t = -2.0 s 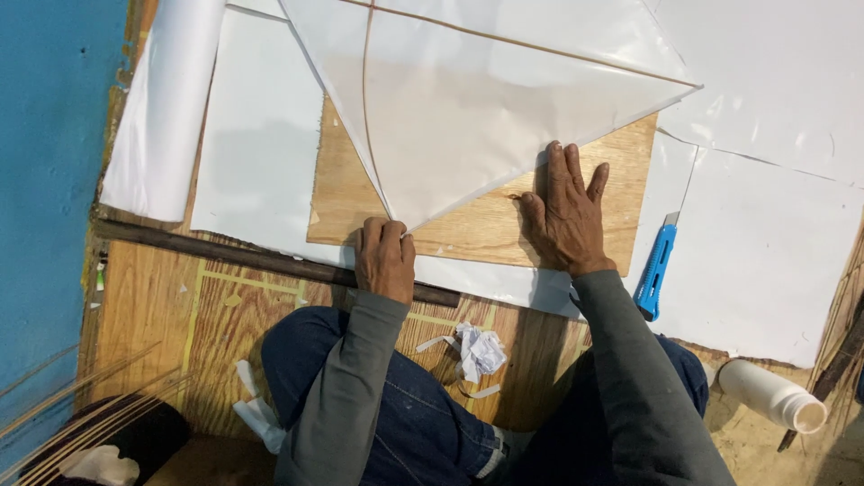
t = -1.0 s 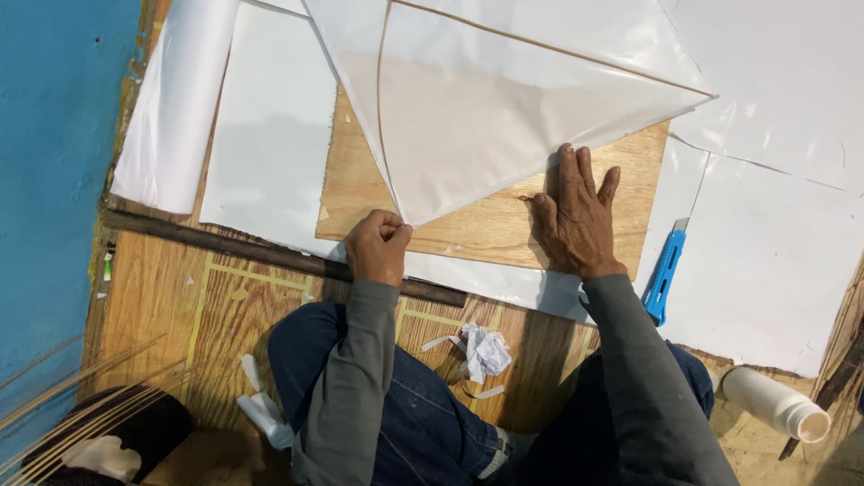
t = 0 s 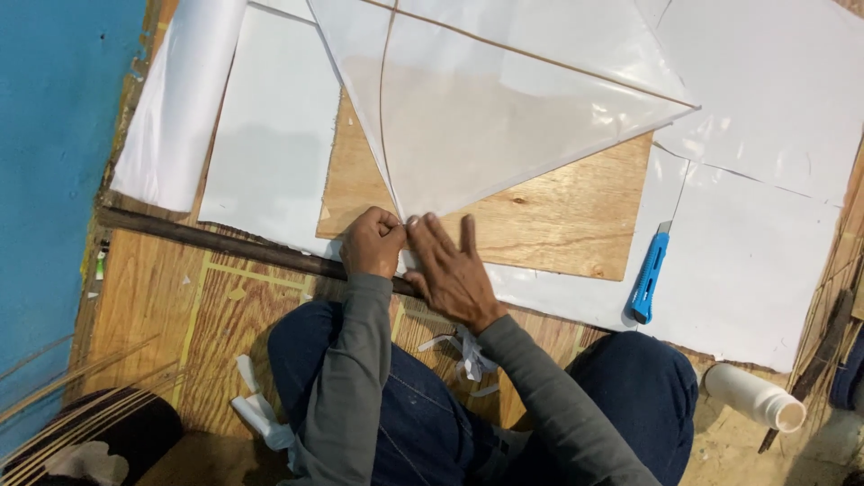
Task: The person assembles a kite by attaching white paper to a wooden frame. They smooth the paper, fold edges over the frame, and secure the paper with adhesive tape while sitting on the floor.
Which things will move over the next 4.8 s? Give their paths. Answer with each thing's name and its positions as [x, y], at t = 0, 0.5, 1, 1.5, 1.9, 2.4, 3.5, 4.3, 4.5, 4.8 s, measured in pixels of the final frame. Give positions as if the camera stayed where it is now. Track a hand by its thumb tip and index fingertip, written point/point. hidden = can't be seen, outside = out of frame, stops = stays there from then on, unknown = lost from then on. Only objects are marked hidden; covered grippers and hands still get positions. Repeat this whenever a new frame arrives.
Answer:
white paper kite with bamboo frame: [463, 68] [460, 64] [453, 63] [451, 73] [454, 76] [470, 62] [465, 69] [439, 50] stops
left hand: [397, 227]/[395, 228] [407, 227]/[399, 225] [402, 220]/[401, 228] [399, 222]/[397, 220] [400, 216]/[395, 215] [403, 210]/[397, 209] [305, 185]/[321, 191] [539, 207]/[525, 172] [516, 221]/[503, 185] [543, 234]/[544, 192]
right hand: [400, 274]/[407, 221] [558, 278]/[589, 231] [824, 403]/[819, 359] [772, 444]/[782, 409] outside [628, 446]/[650, 390] [647, 406]/[670, 379] [624, 194]/[641, 154] [611, 215]/[636, 179] [548, 224]/[553, 185]

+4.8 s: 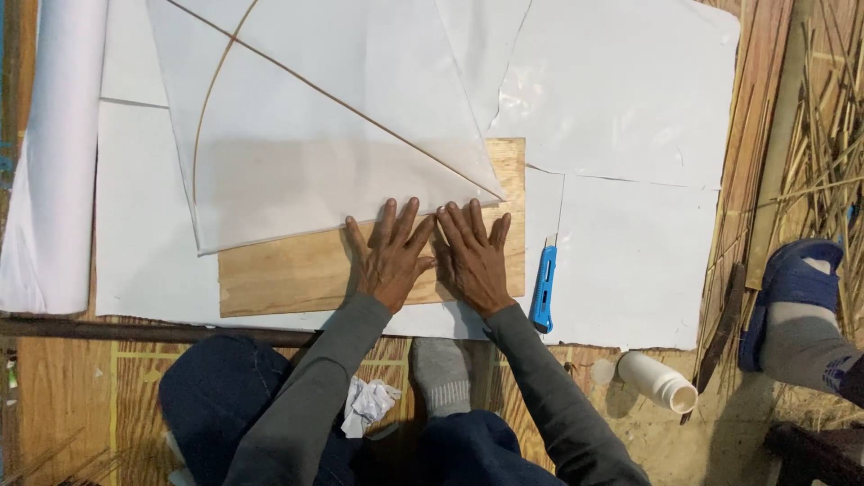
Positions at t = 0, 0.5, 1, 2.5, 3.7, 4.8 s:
white paper kite with bamboo frame: [311, 94] [311, 96] [311, 96] [312, 95] [322, 100] [326, 138]
left hand: [438, 255]/[432, 216] [437, 253]/[430, 207] [421, 224]/[420, 217] [377, 220]/[382, 219] [397, 226]/[395, 231] [405, 254]/[399, 257]
right hand: [441, 245]/[436, 210] [485, 234]/[492, 199] [493, 229]/[506, 197] [481, 210]/[477, 186] [447, 227]/[447, 194] [456, 262]/[463, 228]

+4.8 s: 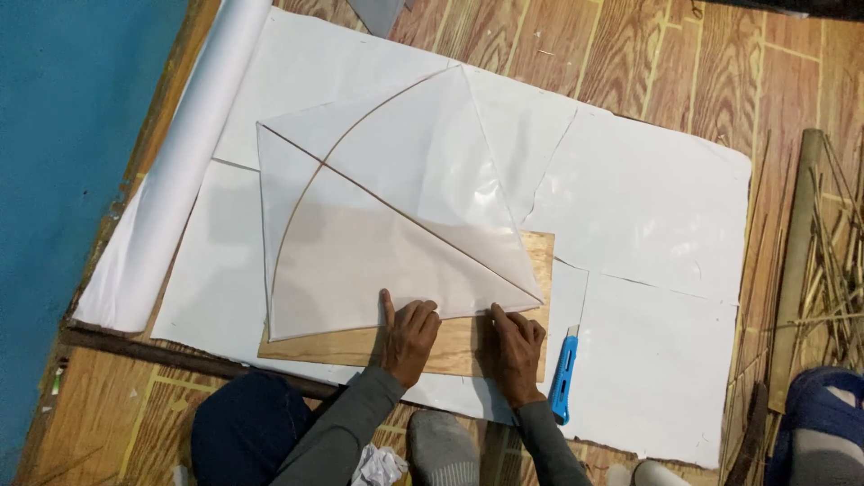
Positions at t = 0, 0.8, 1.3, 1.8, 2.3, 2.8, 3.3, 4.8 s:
white paper kite with bamboo frame: [385, 209] [389, 205] [380, 196] [376, 189] [375, 188] [367, 184] stops
left hand: [438, 321]/[433, 323] [432, 320]/[442, 312] [420, 305]/[430, 312] [440, 302]/[451, 304] [479, 301]/[478, 292] [514, 286]/[517, 272] [516, 284]/[519, 270] [487, 282]/[514, 266]
right hand: [484, 336]/[496, 304] outside outside outside [673, 484]/outside [581, 354]/[592, 335] [546, 304]/[529, 291] [526, 303]/[531, 283]

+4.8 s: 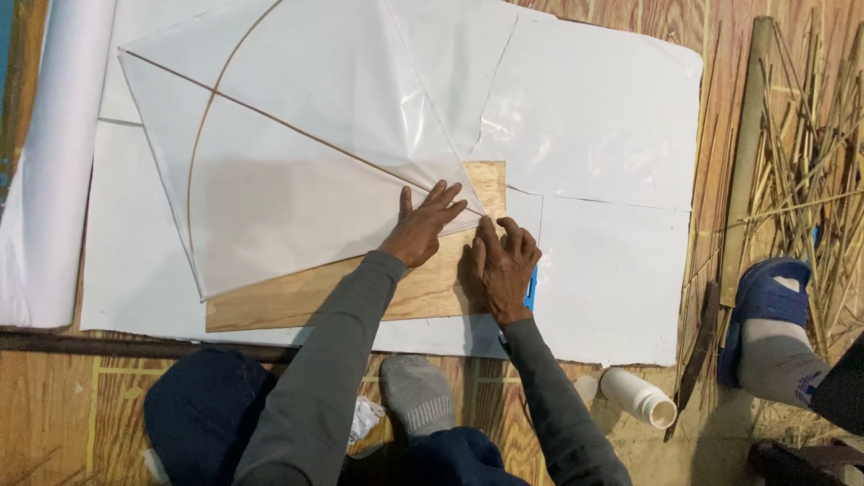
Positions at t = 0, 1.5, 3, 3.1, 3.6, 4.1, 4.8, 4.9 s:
white paper kite with bamboo frame: [290, 130] [289, 130] [302, 172] stops
left hand: [439, 225]/[465, 204] [447, 214]/[465, 196] [420, 219]/[422, 191] [409, 244]/[405, 208] [405, 266]/[393, 214] [402, 267]/[396, 216] stops
right hand: [478, 241]/[482, 220] [414, 267]/[418, 246] [628, 392]/[682, 397] [627, 395]/[687, 398] [545, 323]/[557, 300] [448, 257]/[434, 235] [436, 269]/[427, 243] [463, 240]/[459, 215]

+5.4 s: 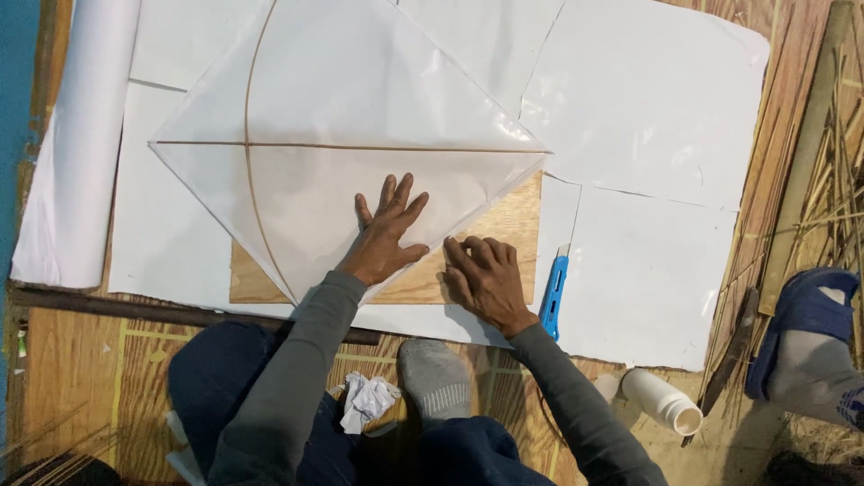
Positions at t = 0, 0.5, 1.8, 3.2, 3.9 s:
left hand: [425, 248]/[426, 196] [424, 246]/[426, 196] [421, 245]/[425, 197] [401, 276]/[400, 267] [401, 290]/[401, 274]
right hand: [450, 271]/[444, 242] [477, 240]/[474, 213] [505, 215]/[505, 191] [654, 405]/[691, 413] [654, 420]/[656, 409]

